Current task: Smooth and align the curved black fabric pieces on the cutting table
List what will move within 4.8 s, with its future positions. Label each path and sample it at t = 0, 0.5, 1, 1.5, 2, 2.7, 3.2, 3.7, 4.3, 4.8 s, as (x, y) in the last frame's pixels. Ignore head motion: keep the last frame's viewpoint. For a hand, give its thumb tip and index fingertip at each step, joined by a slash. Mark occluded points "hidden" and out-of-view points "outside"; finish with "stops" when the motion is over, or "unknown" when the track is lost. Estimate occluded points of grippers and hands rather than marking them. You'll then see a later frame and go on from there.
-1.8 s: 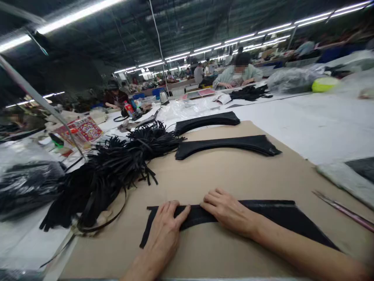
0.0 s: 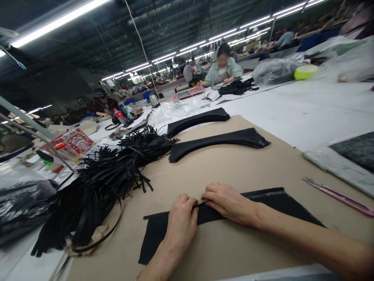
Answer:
left hand: (194, 208)/(200, 206) (197, 204)/(204, 207) (195, 205)/(202, 209) (191, 204)/(199, 208) (189, 208)/(199, 210) (190, 210)/(197, 210) (188, 213)/(197, 207) (187, 218)/(197, 207) stops
right hand: (207, 202)/(205, 205) (207, 200)/(207, 206) (209, 200)/(206, 206) (209, 199)/(207, 205) (212, 202)/(210, 207) (213, 203)/(210, 207) (212, 205)/(209, 209) (212, 207)/(211, 209) (212, 206)/(214, 210) (213, 208)/(209, 209)

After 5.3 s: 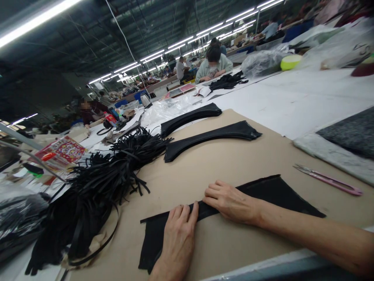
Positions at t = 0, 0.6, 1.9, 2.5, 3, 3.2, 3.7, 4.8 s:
left hand: (187, 219)/(198, 203) (161, 227)/(172, 214) (193, 215)/(205, 199) (200, 211)/(212, 198) (205, 210)/(217, 197) (206, 210)/(219, 195) (212, 206)/(224, 194) (226, 201)/(239, 195)
right hand: (211, 203)/(210, 206) (212, 203)/(209, 205) (218, 196)/(221, 201) (223, 200)/(219, 202) (232, 192)/(233, 197) (236, 193)/(235, 197) (238, 196)/(234, 197) (258, 192)/(247, 191)

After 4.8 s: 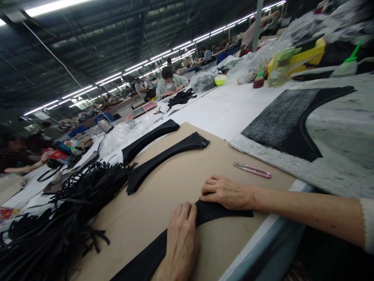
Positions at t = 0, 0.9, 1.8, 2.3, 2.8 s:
curved black fabric piece: (178, 230) (186, 224) (189, 222) stops
left hand: (186, 220)/(198, 208) (194, 217)/(204, 197) (199, 209)/(210, 192) (203, 208)/(210, 191) (204, 208)/(211, 191)
right hand: (210, 199)/(202, 202) (223, 187)/(215, 188) (229, 175)/(220, 174) (230, 191)/(213, 187) (237, 189)/(217, 181)

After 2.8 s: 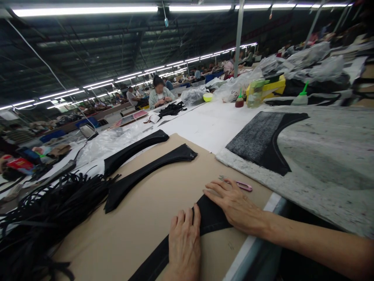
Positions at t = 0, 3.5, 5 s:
curved black fabric piece: (174, 244) outside (155, 260)
pink thread snips: (237, 184) hidden (184, 183)
curved black fabric piece with gray lining: (266, 139) hidden (252, 130)
left hand: (189, 225)/(196, 205) outside outside

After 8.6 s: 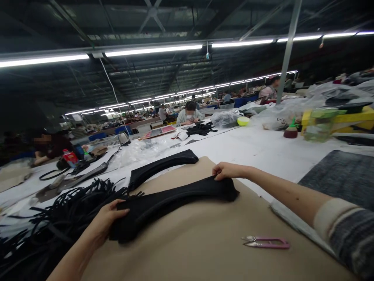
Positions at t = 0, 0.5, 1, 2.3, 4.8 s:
curved black fabric piece: (175, 196) (178, 196) (184, 194) stops
curved black fabric piece with gray lining: (345, 178) (345, 178) outside outside outside
right hand: (213, 182)/(215, 179) (214, 179)/(213, 174) outside outside outside

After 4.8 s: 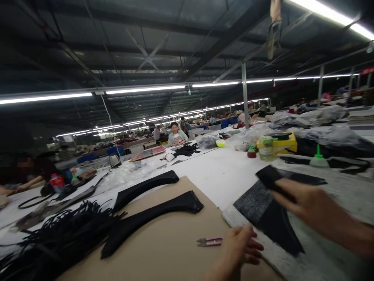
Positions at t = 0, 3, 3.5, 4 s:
curved black fabric piece with gray lining: (273, 181) outside outside outside
left hand: (249, 223)/(258, 237) outside outside outside

